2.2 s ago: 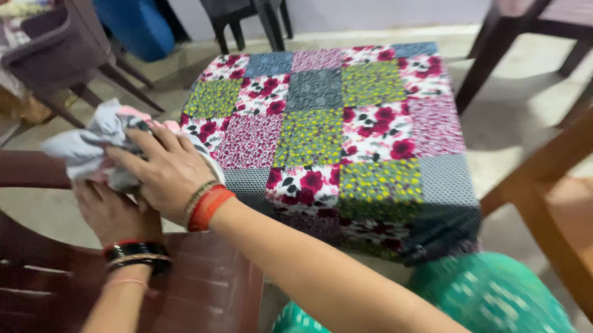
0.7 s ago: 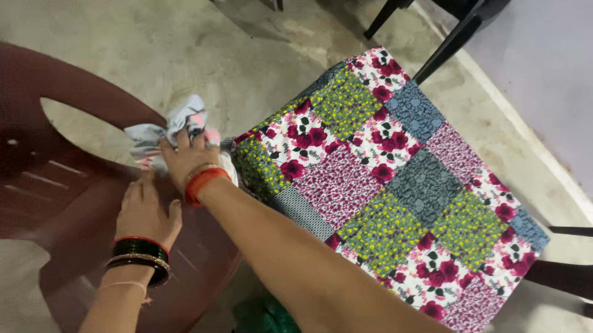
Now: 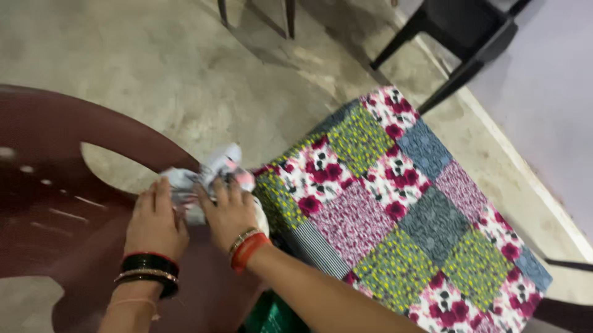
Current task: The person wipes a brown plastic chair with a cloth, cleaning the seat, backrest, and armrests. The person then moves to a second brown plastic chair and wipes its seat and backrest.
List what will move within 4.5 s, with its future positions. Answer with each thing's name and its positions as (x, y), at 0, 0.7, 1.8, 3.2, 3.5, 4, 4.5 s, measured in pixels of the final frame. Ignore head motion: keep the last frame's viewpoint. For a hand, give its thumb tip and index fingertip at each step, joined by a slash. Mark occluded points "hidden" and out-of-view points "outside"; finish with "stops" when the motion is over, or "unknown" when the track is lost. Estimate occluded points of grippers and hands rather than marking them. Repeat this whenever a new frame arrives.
grey, pink and black cloth: (211, 183) (24, 112) outside outside outside outside outside
brown plastic armchair: (107, 245) (107, 245) (107, 245) (107, 245) (107, 245) (159, 261) (165, 258)
left hand: (182, 214)/(163, 176) (20, 190)/outside outside outside outside outside outside
right hand: (211, 218)/(199, 179) (37, 157)/outside outside outside outside outside outside

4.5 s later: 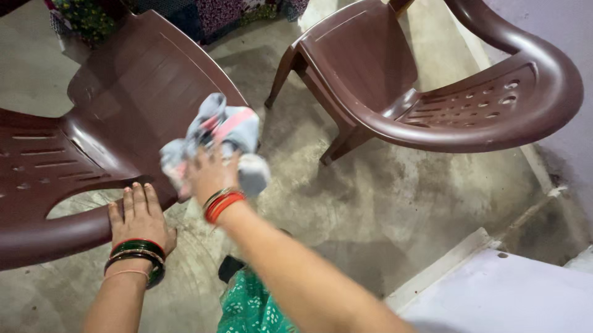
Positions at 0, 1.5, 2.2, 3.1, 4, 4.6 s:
grey, pink and black cloth: (215, 143) (202, 170) (134, 241) (120, 265) (34, 302) outside
brown plastic armchair: (102, 139) (101, 189) (110, 170) (112, 159) (136, 173) (137, 176)
left hand: (173, 229)/(145, 185) (201, 235)/(172, 213) (90, 292)/(55, 238) (7, 332)/outside outside outside
right hand: (190, 183)/(188, 156) (177, 210)/(171, 200) (109, 301)/(100, 266) (52, 327)/(85, 278) outside/(8, 306) outside

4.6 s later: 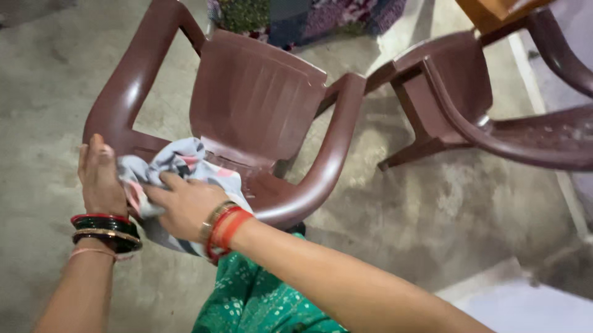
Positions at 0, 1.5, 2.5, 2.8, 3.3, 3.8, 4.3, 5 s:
grey, pink and black cloth: (181, 185) (149, 145) (219, 179) (280, 169) (276, 171) (265, 176) (250, 170) (239, 179)
brown plastic armchair: (236, 143) (220, 142) (236, 130) (243, 114) (249, 113) (254, 117) (253, 118) (263, 126)
left hand: (108, 152)/(100, 139) (113, 111)/(111, 102) (190, 142)/(193, 140) (230, 145)/(224, 150) (230, 140)/(228, 138) (217, 140)/(218, 131) (212, 138)/(215, 131) (202, 150)/(200, 141)
right hand: (166, 216)/(147, 187) (115, 158)/(118, 131) (185, 175)/(198, 161) (246, 166)/(256, 151) (253, 169)/(258, 150) (239, 174)/(248, 154) (226, 156)/(240, 155) (210, 177)/(220, 164)

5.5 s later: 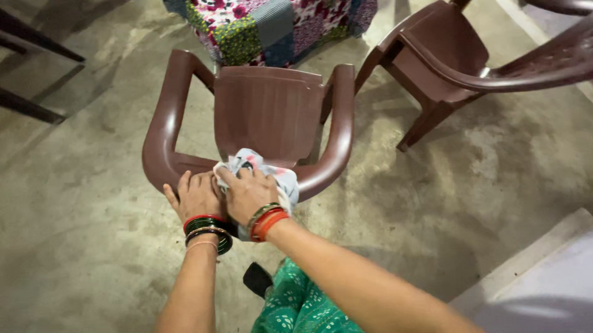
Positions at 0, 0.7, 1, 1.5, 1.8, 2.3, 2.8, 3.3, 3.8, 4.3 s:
grey, pink and black cloth: (257, 185) (272, 185) (253, 184) (263, 179) (302, 173) (320, 159) (308, 161) (313, 154) (314, 146) (293, 166)
brown plastic armchair: (259, 134) (249, 134) (252, 136) (248, 141) (255, 143) (267, 140) (266, 139) (267, 139) (263, 135) (245, 140)
left hand: (214, 178)/(211, 175) (210, 176)/(210, 172) (210, 177)/(209, 174) (217, 178)/(214, 182) (243, 179)/(233, 186) (258, 173)/(252, 183) (259, 172)/(252, 181) (259, 171)/(251, 182) (256, 168)/(251, 177) (213, 176)/(203, 177)
right hand: (230, 191)/(221, 172) (261, 183)/(251, 171) (226, 191)/(225, 175) (238, 189)/(239, 173) (291, 170)/(289, 155) (307, 158)/(306, 144) (296, 157)/(295, 147) (300, 152)/(301, 140) (306, 146)/(307, 134) (277, 171)/(282, 155)

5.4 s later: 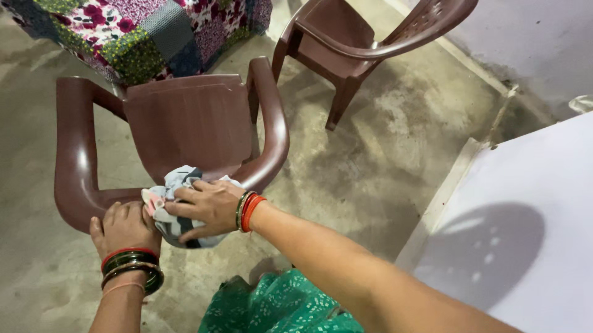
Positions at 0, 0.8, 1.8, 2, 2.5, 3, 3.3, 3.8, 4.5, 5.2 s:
grey, pink and black cloth: (188, 205) (218, 193) (245, 199) (225, 212) (307, 124) (405, 63) (417, 45) (399, 52) (405, 38) outside
brown plastic armchair: (181, 157) (184, 158) (198, 168) (197, 167) (347, 34) stops
brown plastic armchair: (352, 44) (352, 44) (352, 44) (352, 44) (352, 44) (352, 44) (363, 32) (349, 41) (350, 42) (356, 46)
left hand: (146, 211)/(141, 207) (158, 211)/(150, 209) (173, 215)/(165, 218) (174, 201)/(176, 211) (264, 93)/(262, 98) (368, 56)/(353, 63) (381, 45)/(357, 57) (333, 105)/(331, 91) (324, 109)/(322, 97) (409, 62)/(396, 56)
right hand: (184, 240)/(168, 208) (191, 205)/(193, 194) (228, 205)/(230, 192) (207, 211)/(204, 196) (303, 101)/(298, 88) (394, 61)/(392, 44) (408, 51)/(406, 33) (393, 68)/(389, 47) (414, 69)/(399, 45) (465, 7)/outside

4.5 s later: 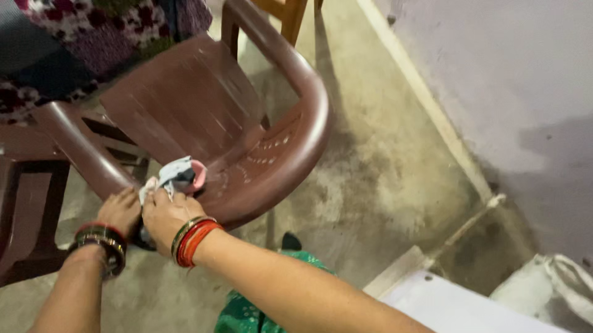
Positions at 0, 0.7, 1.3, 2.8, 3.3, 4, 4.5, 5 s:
grey, pink and black cloth: (171, 187) (245, 157) (231, 164) (228, 174) (244, 163) (222, 165) (225, 165) (221, 153)
brown plastic armchair: (208, 134) (184, 152) (179, 141) (184, 159) (191, 153) (170, 178) (169, 172) (157, 185)
left hand: (136, 215)/(147, 196) (195, 210)/(191, 193) (178, 192)/(172, 194) (174, 207)/(185, 227) (184, 205)/(197, 220) (205, 197)/(210, 217) (204, 194)/(209, 213) (209, 198)/(208, 218)
right hand: (160, 239)/(152, 198) (245, 172)/(249, 147) (224, 185)/(218, 166) (216, 187)/(216, 173) (233, 182)/(230, 165) (247, 195)/(235, 176) (242, 194)/(228, 175) (238, 190)/(230, 172)

